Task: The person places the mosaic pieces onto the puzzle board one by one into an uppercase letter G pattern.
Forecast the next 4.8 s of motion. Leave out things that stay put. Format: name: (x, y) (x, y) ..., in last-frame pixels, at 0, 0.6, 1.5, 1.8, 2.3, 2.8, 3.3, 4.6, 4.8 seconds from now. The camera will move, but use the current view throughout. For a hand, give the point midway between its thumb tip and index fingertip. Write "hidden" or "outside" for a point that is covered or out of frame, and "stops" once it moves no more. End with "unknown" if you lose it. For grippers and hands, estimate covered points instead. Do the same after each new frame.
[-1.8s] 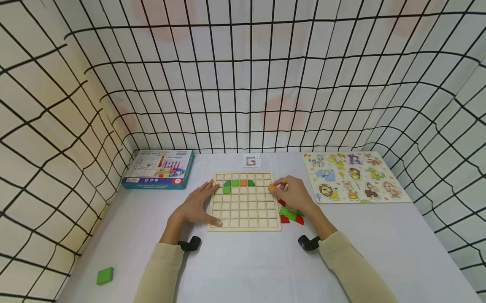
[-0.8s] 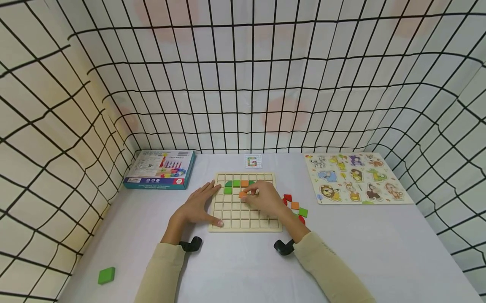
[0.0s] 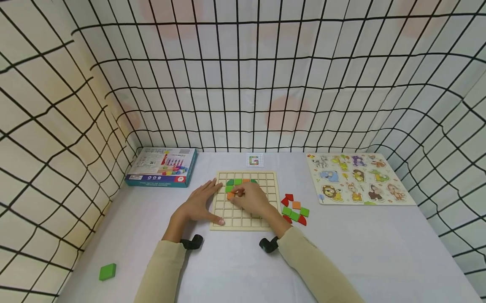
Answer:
green square tile: (305, 212) (305, 212) (305, 212) (305, 212) (304, 212) (304, 211) (304, 211) (289, 201) (280, 200)
right hand: (233, 195) (234, 196) (245, 197) (260, 200) (288, 203) (304, 208) (310, 212) (294, 203) (285, 203)

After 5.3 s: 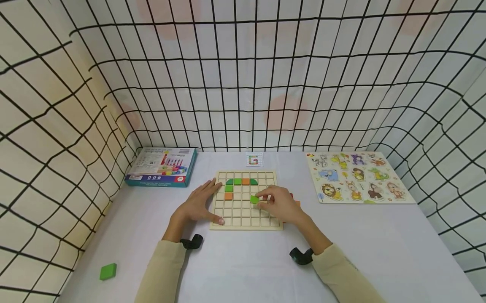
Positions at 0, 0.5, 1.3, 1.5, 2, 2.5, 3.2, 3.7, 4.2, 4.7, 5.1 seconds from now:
green square tile: (254, 199) (239, 200) (227, 203) stops
right hand: (259, 201) (243, 202) (233, 203) (232, 203) (234, 203) (240, 200) (278, 196) (292, 197) (294, 198) (294, 198) (288, 197)

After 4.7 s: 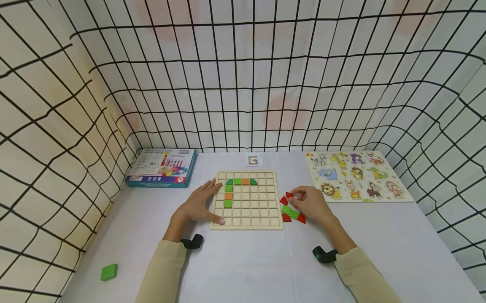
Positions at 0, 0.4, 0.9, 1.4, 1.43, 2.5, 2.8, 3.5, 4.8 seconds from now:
red quarter-circle tile: (289, 195) (284, 194) (271, 196) (254, 199) (253, 199) (229, 209) stops
right hand: (293, 197) (288, 196) (274, 198) (258, 202) (256, 202) (232, 211) (232, 213) (231, 212) (275, 206)

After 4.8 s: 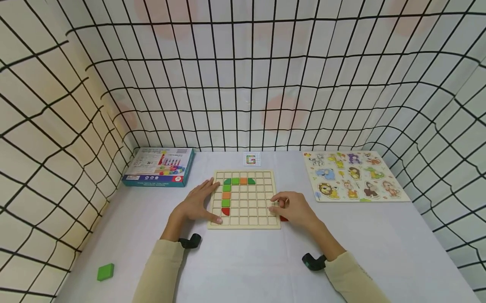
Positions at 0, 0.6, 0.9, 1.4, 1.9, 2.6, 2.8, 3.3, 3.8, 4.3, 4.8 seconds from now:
green square tile: hidden (285, 208) (286, 207) (286, 207) (283, 205) (262, 204) (253, 206) (239, 210) stops
right hand: (273, 205) (288, 208) (289, 208) (290, 208) (286, 207) (264, 205) (256, 207) (241, 211) stops

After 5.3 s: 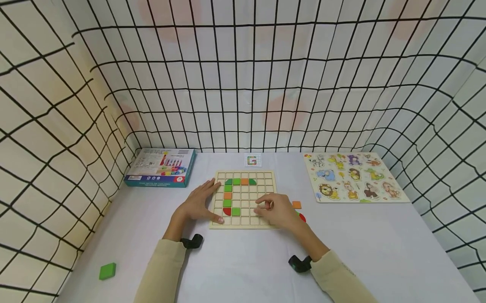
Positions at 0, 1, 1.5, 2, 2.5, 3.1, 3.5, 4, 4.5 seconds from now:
orange square tile: (297, 205) (296, 204) (296, 203) (291, 202) (273, 205) (258, 208) (252, 207) (249, 208) (248, 207)
right hand: (258, 207) (301, 204) (300, 205) (295, 204) (276, 206) (262, 208) (255, 207) stops

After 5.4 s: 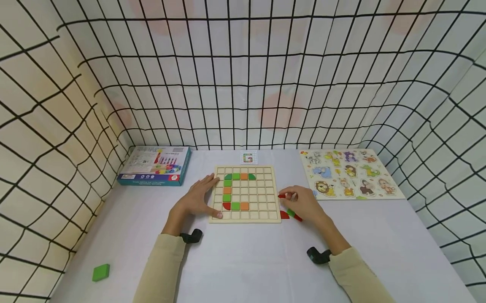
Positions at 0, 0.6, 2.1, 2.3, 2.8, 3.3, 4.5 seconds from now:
red quarter-circle tile: (282, 196) (282, 197) (282, 200) (282, 200) (274, 199) (259, 202) (252, 206)
right hand: (282, 198) (287, 198) (285, 201) (285, 201) (277, 200) (262, 202) (255, 205)

